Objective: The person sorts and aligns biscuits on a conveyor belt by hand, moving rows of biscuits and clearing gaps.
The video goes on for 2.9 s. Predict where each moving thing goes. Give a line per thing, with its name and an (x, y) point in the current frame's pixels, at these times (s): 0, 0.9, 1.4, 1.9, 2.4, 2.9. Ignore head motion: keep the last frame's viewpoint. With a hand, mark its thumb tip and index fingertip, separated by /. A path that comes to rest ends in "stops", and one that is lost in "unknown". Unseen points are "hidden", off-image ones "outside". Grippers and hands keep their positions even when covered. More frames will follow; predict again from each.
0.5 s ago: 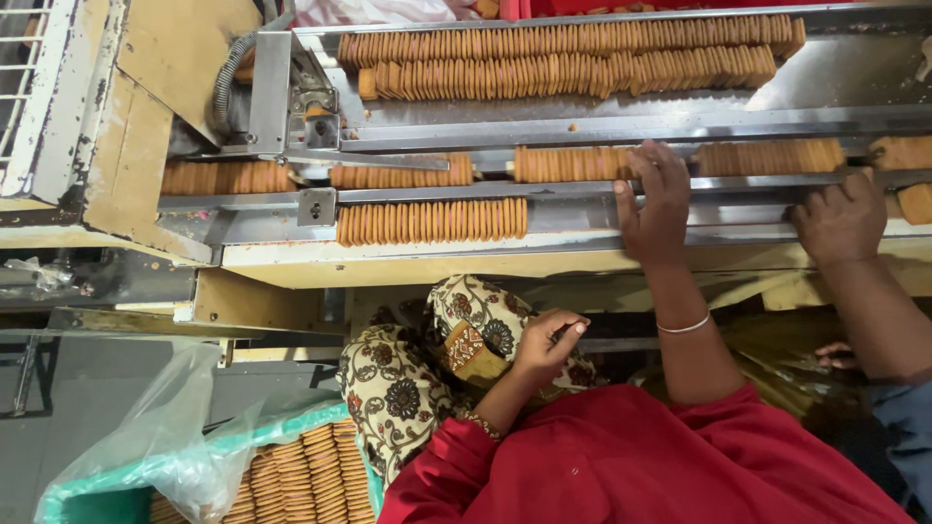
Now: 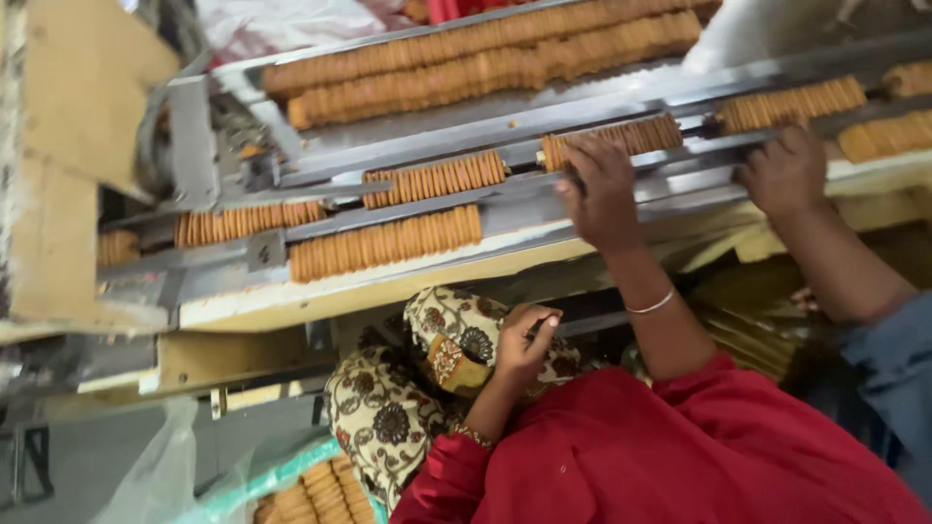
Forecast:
left hand: (553, 322)/(556, 317) (558, 323)/(560, 316) (555, 323)/(557, 314) (406, 460)/(397, 451) outside outside
right hand: (555, 185)/(564, 148) (540, 231)/(540, 168) (569, 178)/(576, 149) unknown

